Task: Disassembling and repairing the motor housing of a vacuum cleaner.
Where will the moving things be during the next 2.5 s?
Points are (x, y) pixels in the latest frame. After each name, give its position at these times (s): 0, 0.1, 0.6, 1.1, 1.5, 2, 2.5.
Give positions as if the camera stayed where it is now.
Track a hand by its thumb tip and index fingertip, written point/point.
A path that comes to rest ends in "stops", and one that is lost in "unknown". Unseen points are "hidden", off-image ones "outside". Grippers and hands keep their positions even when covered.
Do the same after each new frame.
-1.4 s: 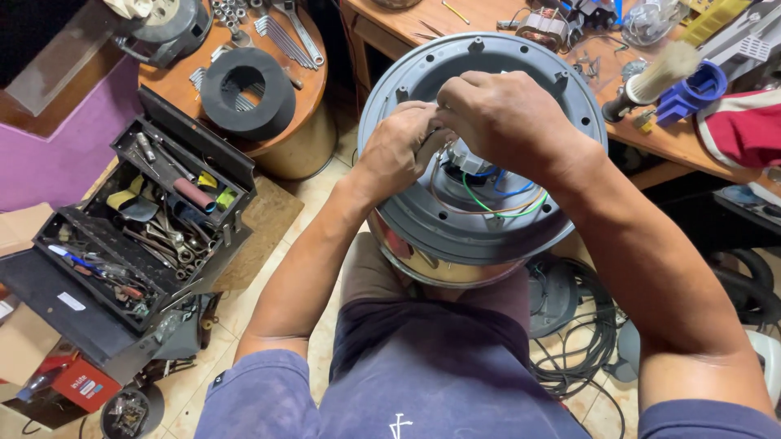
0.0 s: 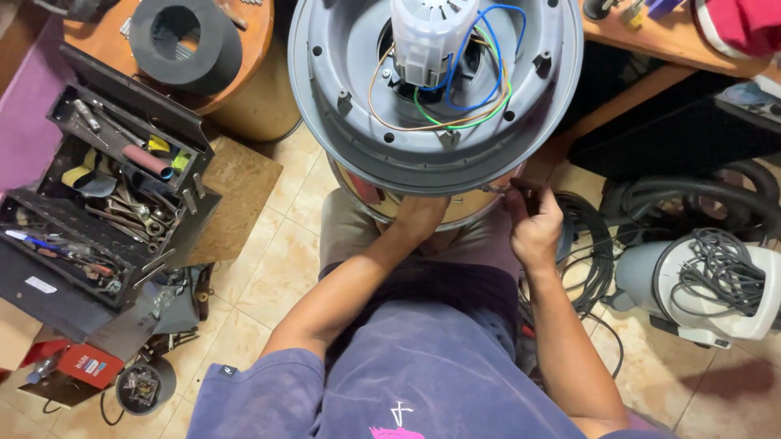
round grey vacuum motor housing with motor and wires: (436, 61) (436, 61) (436, 61) (436, 61) (409, 67) (422, 73) (439, 70)
dark-handled screwdriver: (525, 191) (533, 196) (599, 153) (595, 12) outside (546, 115) outside
left hand: (452, 197)/(446, 203) (453, 198)/(445, 205) (394, 226)/(393, 208) (310, 108)/(300, 83) (298, 97)/(289, 75) outside (362, 141)/(357, 124)
right hand: (511, 193)/(515, 185) (520, 189)/(521, 186) (693, 124)/(653, 117) outside (510, 0)/outside (507, 100)/(550, 118) outside

